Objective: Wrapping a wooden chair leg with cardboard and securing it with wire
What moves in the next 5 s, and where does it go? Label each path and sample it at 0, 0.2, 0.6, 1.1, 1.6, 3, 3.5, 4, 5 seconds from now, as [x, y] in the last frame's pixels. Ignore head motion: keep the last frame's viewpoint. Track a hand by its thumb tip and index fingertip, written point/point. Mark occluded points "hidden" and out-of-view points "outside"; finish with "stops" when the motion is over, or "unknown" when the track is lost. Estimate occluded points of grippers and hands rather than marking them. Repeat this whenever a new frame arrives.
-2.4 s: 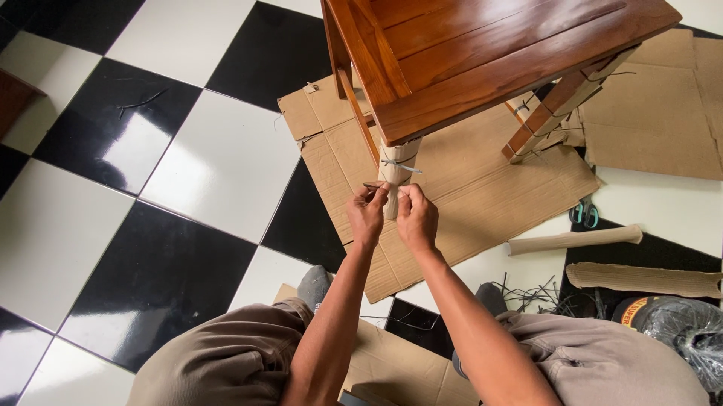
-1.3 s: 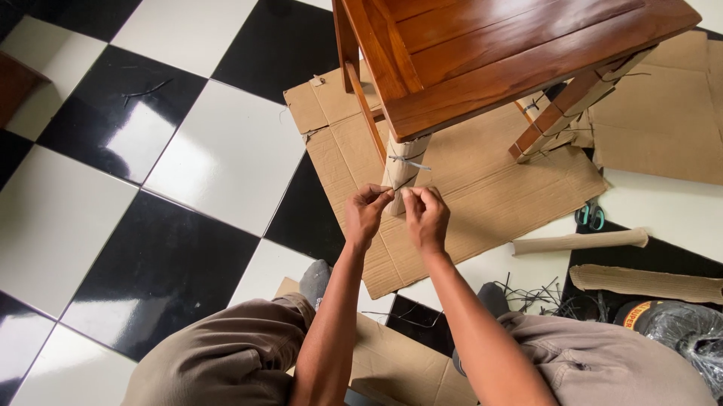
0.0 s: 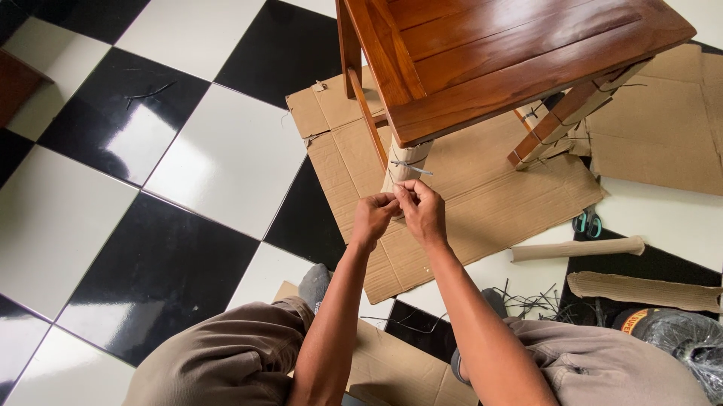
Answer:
left hand: [404, 200]/[403, 198] [406, 192]/[407, 195] [400, 198]/[403, 200] [389, 188]/[388, 191] [394, 186]/[394, 188] [379, 178]/[378, 181] [379, 176]/[378, 179] [377, 176]/[375, 178] [401, 197]/[400, 197]
right hand: [395, 188]/[393, 191] [396, 188]/[394, 189] [402, 191]/[398, 190] [399, 196]/[395, 192] [400, 195]/[399, 192] [406, 193]/[409, 192] [404, 201]/[395, 193] [407, 198]/[398, 195] [400, 206]/[395, 202]

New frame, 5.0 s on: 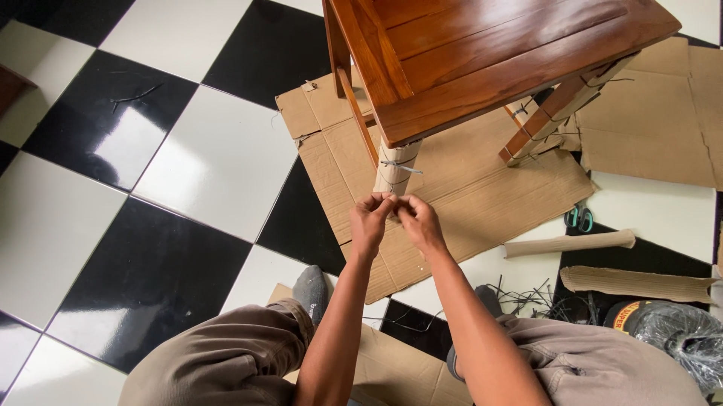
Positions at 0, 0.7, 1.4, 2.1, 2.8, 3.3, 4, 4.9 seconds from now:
short black tie wire: [393, 193] [387, 193] [391, 182] [393, 178] stops
left hand: [396, 198]/[395, 197] [389, 205]/[385, 193] [386, 186]/[386, 187] [387, 183]/[391, 187] [386, 182]/[390, 186] [384, 188]/[385, 182] [386, 190]/[387, 184] [377, 183]/[379, 179]
right hand: [395, 206]/[390, 203] [394, 192]/[395, 192] [396, 190]/[392, 187] [397, 188]/[397, 187] [394, 188]/[391, 186] [395, 189]/[393, 185] [394, 190]/[392, 188] [397, 189]/[398, 188]

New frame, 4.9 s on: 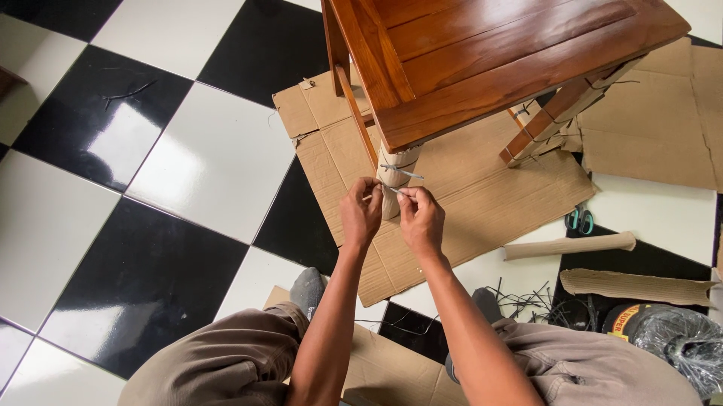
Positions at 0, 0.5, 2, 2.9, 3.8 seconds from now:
wooden chair: [478, 62] [478, 62] [462, 40] [434, 70] [434, 70]
short black tie wire: [391, 188] [390, 189] [431, 200] stops
left hand: [379, 189]/[381, 185] [376, 187]/[377, 184] [398, 60]/[398, 60] [410, 123]/[390, 118] [425, 226]/[414, 197]
right hand: [399, 196]/[401, 194] [399, 203]/[403, 208] [492, 74]/[544, 58] [497, 118]/[493, 124] [437, 233]/[440, 218]

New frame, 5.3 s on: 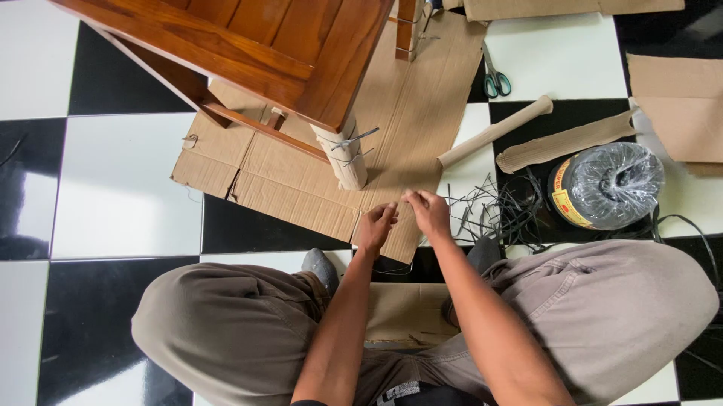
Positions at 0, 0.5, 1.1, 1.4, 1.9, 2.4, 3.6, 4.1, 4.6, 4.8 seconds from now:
short black tie wire: [400, 203] [385, 205] [407, 166] [346, 157] [319, 179] [319, 191] [343, 201] [343, 210] [343, 212] [349, 208]
left hand: [395, 205]/[395, 207] [382, 197]/[381, 194] [316, 181]/[323, 181] [315, 160]/[316, 145] [318, 174]/[317, 172] [315, 187]/[317, 192] [332, 198]/[332, 200] [337, 203]/[336, 205] [346, 204]/[344, 207] [347, 205]/[345, 206]
right hand: [405, 194]/[403, 201] [389, 197]/[390, 201] [412, 169]/[412, 175] [344, 155]/[344, 153] [354, 155]/[352, 155] [361, 171]/[359, 174] [353, 197]/[355, 198] [347, 209]/[348, 212] [345, 223]/[343, 226] [359, 207]/[357, 203]

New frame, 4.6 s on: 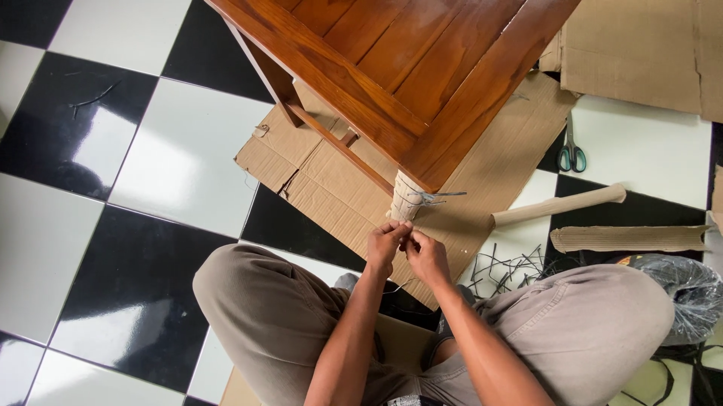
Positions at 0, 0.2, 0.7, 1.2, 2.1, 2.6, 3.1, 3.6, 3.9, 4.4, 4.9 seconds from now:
short black tie wire: [407, 231] [413, 229] [406, 223] [409, 222] [405, 217] [406, 217] [409, 222] [410, 216] [411, 215] [408, 222] [410, 224]
left hand: [413, 224]/[409, 227] [413, 225]/[409, 226] [413, 233]/[411, 228] [405, 228]/[405, 225] [392, 214]/[400, 215] [407, 219]/[404, 216] [408, 230]/[407, 226] [403, 223]/[401, 222] [398, 219]/[398, 219] [407, 224]/[408, 226] [403, 224]/[403, 226]
right hand: [405, 243]/[403, 244] [424, 230]/[421, 225] [409, 220]/[409, 220] [414, 227]/[413, 226] [410, 223]/[411, 221] [412, 223]/[410, 219] [413, 226]/[410, 220] [420, 220]/[423, 219] [426, 219]/[429, 218] [423, 231]/[413, 226] [419, 229]/[414, 226]

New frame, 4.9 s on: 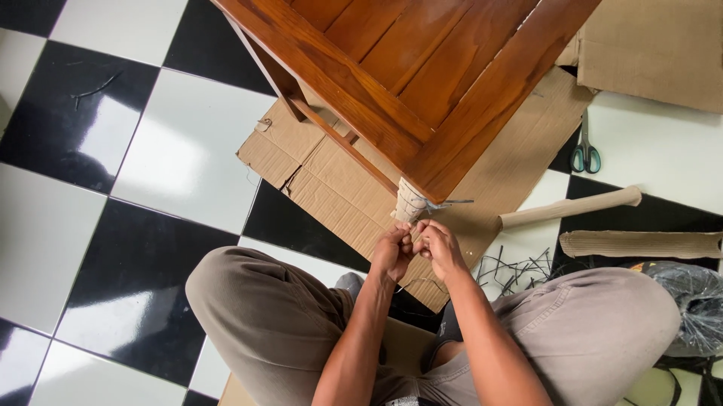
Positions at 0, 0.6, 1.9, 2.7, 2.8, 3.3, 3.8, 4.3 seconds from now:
right hand: [422, 232]/[418, 228] [421, 229]/[420, 225] [409, 219]/[411, 219] [412, 221]/[409, 217] stops

